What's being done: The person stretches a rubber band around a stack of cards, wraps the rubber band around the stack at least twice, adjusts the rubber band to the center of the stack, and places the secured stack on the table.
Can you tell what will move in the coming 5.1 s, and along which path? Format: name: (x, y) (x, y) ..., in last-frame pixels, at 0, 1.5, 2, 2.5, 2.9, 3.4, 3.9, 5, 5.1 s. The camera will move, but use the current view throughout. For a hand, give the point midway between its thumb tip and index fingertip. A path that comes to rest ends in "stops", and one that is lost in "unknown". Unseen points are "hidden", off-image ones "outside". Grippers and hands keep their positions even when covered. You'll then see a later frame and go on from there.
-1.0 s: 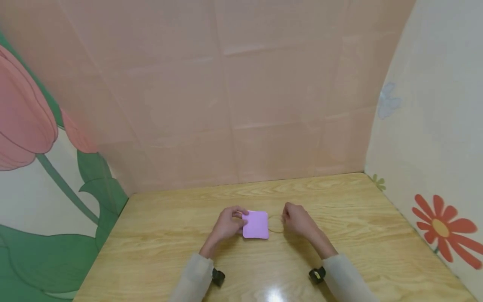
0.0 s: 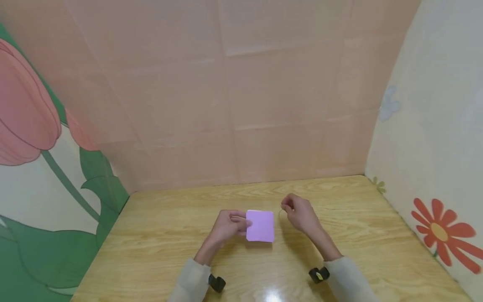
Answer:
stack of purple cards: (260, 226) (256, 218) (253, 216) (251, 214) (249, 211) stops
yellow rubber band: (282, 218) (265, 214) (263, 212) (262, 211) (260, 211) (257, 212) stops
left hand: (259, 221) (256, 217) (252, 215) (249, 214) (247, 211) stops
right hand: (292, 206) (277, 212) (277, 214) (280, 212) (278, 220) (275, 227) (272, 228) (266, 234) (266, 237)

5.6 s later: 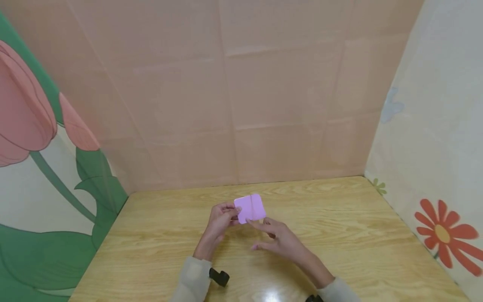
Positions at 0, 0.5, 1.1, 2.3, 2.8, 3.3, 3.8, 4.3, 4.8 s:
stack of purple cards: (250, 209) (246, 208) (247, 209) (259, 226) (259, 233) (259, 232) (259, 232) (259, 233) hidden
yellow rubber band: (252, 209) (255, 203) (254, 211) (266, 228) (265, 234) (267, 232) (266, 232) (267, 234) hidden
left hand: (249, 209) (246, 209) (246, 210) (256, 225) (258, 229) stops
right hand: (259, 235) (265, 224) (272, 222) (278, 216) (279, 222) stops

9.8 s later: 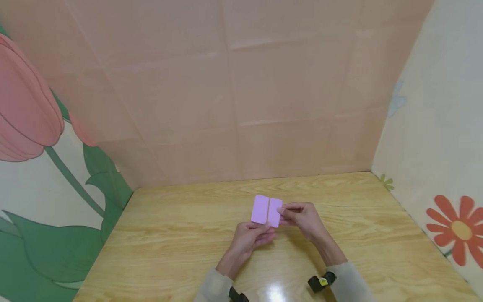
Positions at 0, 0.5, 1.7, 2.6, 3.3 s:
stack of purple cards: (267, 211) (267, 211) (268, 218) (263, 221) hidden
yellow rubber band: (268, 211) (268, 211) (268, 218) (263, 221) hidden
left hand: (280, 226) (278, 226) (266, 220) (260, 219) unknown

